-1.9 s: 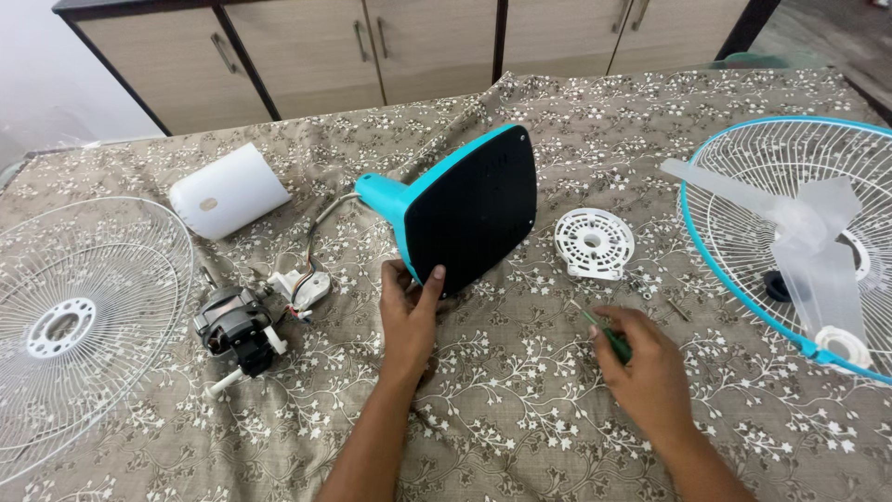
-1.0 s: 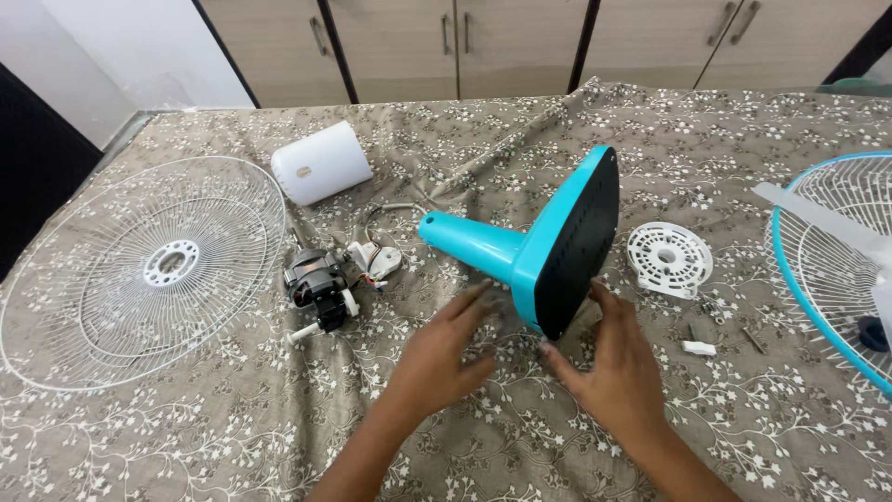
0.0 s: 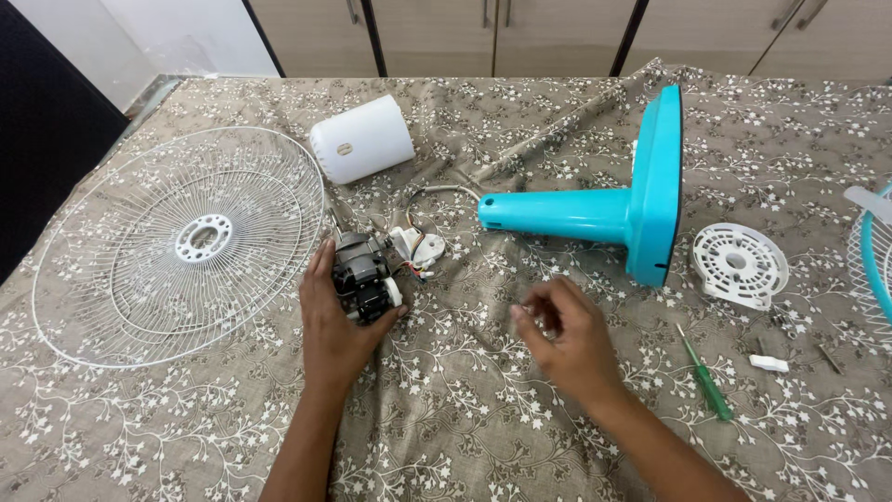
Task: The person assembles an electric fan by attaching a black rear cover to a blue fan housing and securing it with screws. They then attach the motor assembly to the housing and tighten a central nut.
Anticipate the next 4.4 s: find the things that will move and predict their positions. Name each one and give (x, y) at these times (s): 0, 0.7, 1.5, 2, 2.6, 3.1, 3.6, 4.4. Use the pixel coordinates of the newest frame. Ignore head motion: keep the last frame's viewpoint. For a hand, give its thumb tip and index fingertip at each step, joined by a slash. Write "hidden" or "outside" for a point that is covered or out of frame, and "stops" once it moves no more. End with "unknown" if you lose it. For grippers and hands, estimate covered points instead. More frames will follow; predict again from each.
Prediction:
fan motor assembly with white bracket: (364, 275) (349, 274) (385, 287) (376, 285) (380, 286) (387, 300) (388, 305) (394, 307)
left hand: (404, 313)/(329, 241) (383, 307)/(306, 247) (408, 332)/(338, 249) (398, 330)/(327, 243) (385, 322)/(343, 250) (364, 296)/(374, 258) (419, 327)/(374, 264) (397, 309)/(363, 284)
right hand: (517, 314)/(527, 310) (443, 253)/(447, 221) (475, 237)/(468, 221) (436, 325)/(412, 307) (408, 304)/(396, 284) (416, 288)/(389, 276) (420, 288)/(391, 272) (419, 284)/(389, 281)

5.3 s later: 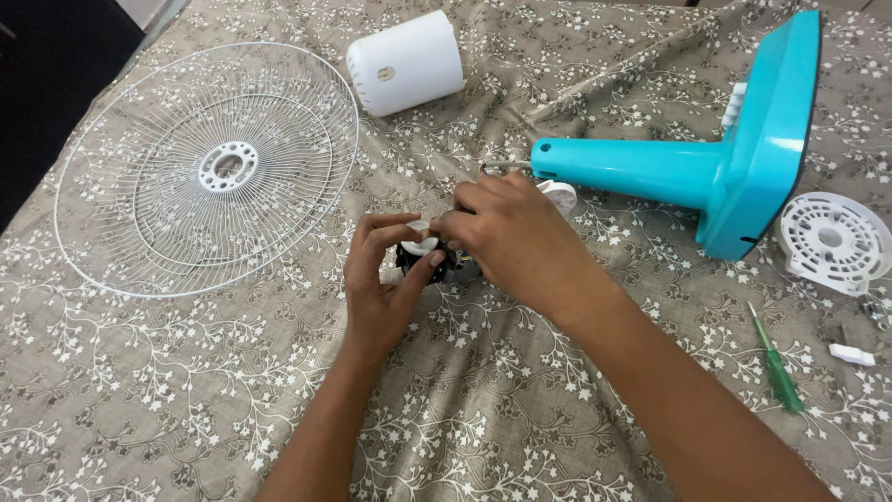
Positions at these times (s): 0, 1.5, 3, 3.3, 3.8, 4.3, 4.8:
fan motor assembly with white bracket: (436, 254) (466, 247) (467, 250) (470, 250) (486, 255) (512, 267) (489, 269)
small metal screw: hidden hidden hidden hidden (874, 327) (868, 305) (499, 252)
left hand: (439, 254)/(416, 234) (435, 249)/(414, 232) (435, 251)/(412, 235) (444, 254)/(418, 237) (462, 263)/(434, 245) (490, 284)/(467, 258) (482, 284)/(443, 249)
right hand: (457, 238)/(439, 224) (879, 336)/(890, 322) (889, 340)/outside (889, 341)/outside (882, 338)/outside (874, 319)/(890, 308) (513, 277)/(513, 253)

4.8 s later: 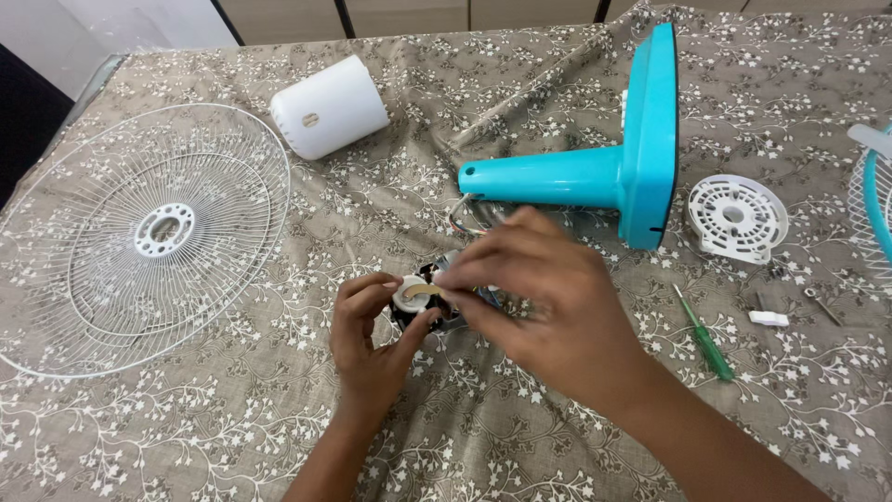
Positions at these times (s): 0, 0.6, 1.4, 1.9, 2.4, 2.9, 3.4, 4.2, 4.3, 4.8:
fan motor assembly with white bracket: (439, 298) (432, 306) (424, 312) (425, 311) (422, 311) (420, 310) (418, 311) (422, 307) stops
small metal screw: (435, 284) (415, 290) hidden hidden hidden hidden hidden hidden (414, 285) hidden
left hand: (435, 314)/(391, 286) (437, 316)/(395, 290) (411, 300)/(381, 281) (409, 302)/(376, 284) (410, 302)/(376, 280) (407, 301)/(374, 280) (406, 300)/(371, 277) (422, 308)/(376, 279) (437, 317)/(380, 277) (437, 313)/(394, 275)
right hand: (453, 306)/(447, 284) (429, 296)/(420, 282) (417, 299)/(410, 284) (421, 295)/(411, 284) (422, 295)/(414, 282) (417, 299)/(415, 284) (418, 299)/(416, 286) (428, 301)/(424, 283) stops

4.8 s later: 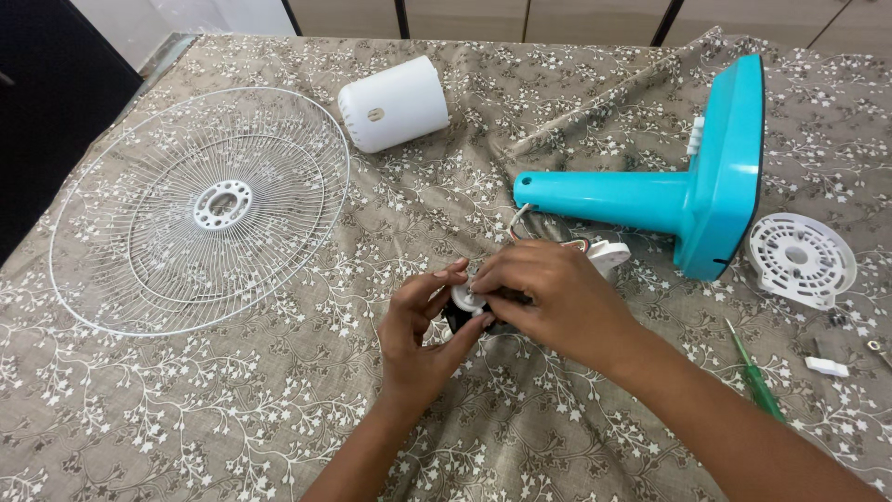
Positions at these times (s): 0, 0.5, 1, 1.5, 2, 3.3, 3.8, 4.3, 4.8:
fan motor assembly with white bracket: (472, 308) (470, 308) (478, 307) (480, 305) (510, 299) (511, 299) (510, 300) (510, 303) (501, 306)
green-handled screwdriver: (755, 378) (755, 378) (755, 378) (755, 378) (755, 378) (509, 271) (502, 274) (490, 286) (488, 277)
left hand: (485, 321)/(449, 278) (481, 313)/(451, 287) (486, 317)/(467, 300) (488, 318)/(471, 296) (484, 316)/(467, 295) (489, 314)/(467, 305) stops
right hand: (487, 308)/(481, 291) (480, 313)/(476, 298) (488, 317)/(483, 303) (491, 319)/(481, 296) (722, 349)/(741, 327) (536, 263)/(525, 247) (519, 268)/(513, 254) (520, 276)/(500, 266) (492, 259)/(473, 224)

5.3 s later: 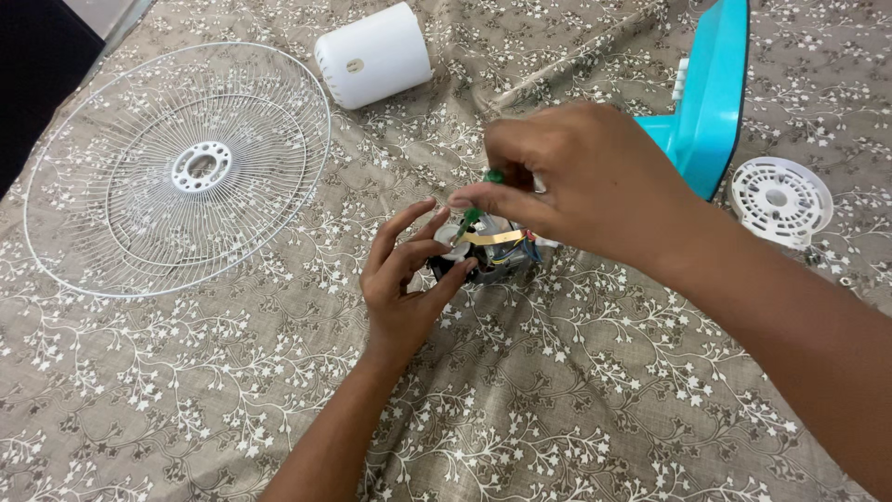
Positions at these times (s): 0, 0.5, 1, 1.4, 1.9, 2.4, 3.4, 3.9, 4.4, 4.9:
fan motor assembly with white bracket: (491, 248) (484, 252) (477, 251) (470, 258) (474, 262) (489, 263) (492, 264) (471, 257) (473, 266) (486, 263)
green-handled screwdriver: (475, 212) (468, 217) (463, 220) (469, 214) (476, 204) (475, 214) (481, 233) (486, 239) (484, 245) (482, 251)
left hand: (471, 263)/(450, 247) (469, 259)/(445, 236) (463, 256)/(446, 218) (465, 251)/(447, 228) (457, 244)/(450, 229) (470, 255)/(448, 236) (471, 261)/(456, 260) (506, 287)/(477, 228) (473, 268)/(466, 253) (479, 262)/(462, 256)
right hand: (465, 208)/(515, 180) (449, 192)/(506, 185) (438, 198)/(522, 210) (437, 216)/(499, 209) (443, 235)/(466, 192) (467, 241)/(492, 202) (493, 252)/(493, 214) (471, 266)/(524, 236) (447, 256)/(522, 251) (499, 268)/(500, 235)

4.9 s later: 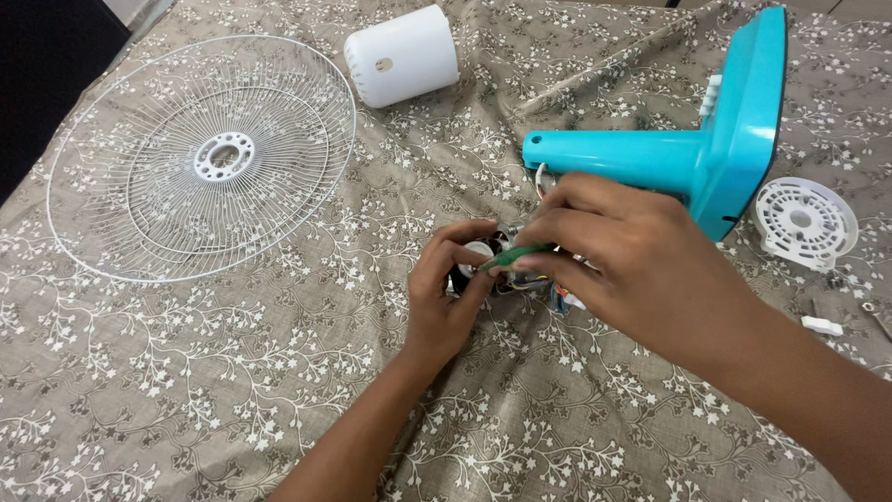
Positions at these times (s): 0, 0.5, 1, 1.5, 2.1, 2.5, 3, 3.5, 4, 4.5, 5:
fan motor assembly with white bracket: (507, 269) (508, 260) (508, 259) (509, 261) (508, 260) (506, 258) (485, 262) (489, 260) (487, 264) (480, 263) (495, 268)
left hand: (500, 268)/(484, 260) (513, 279)/(482, 250) (513, 279)/(479, 250) (514, 279)/(480, 251) (513, 278)/(481, 250) (512, 277)/(481, 249) (502, 276)/(488, 221) stops
right hand: (527, 274)/(530, 241) (534, 274)/(558, 250) (538, 278)/(563, 256) (539, 280)/(564, 257) (536, 280)/(562, 259) (532, 305)/(544, 267) (533, 289)/(508, 273) (546, 274)/(508, 260) (500, 273)/(508, 265) (525, 279)/(515, 264) (521, 267)/(518, 257)

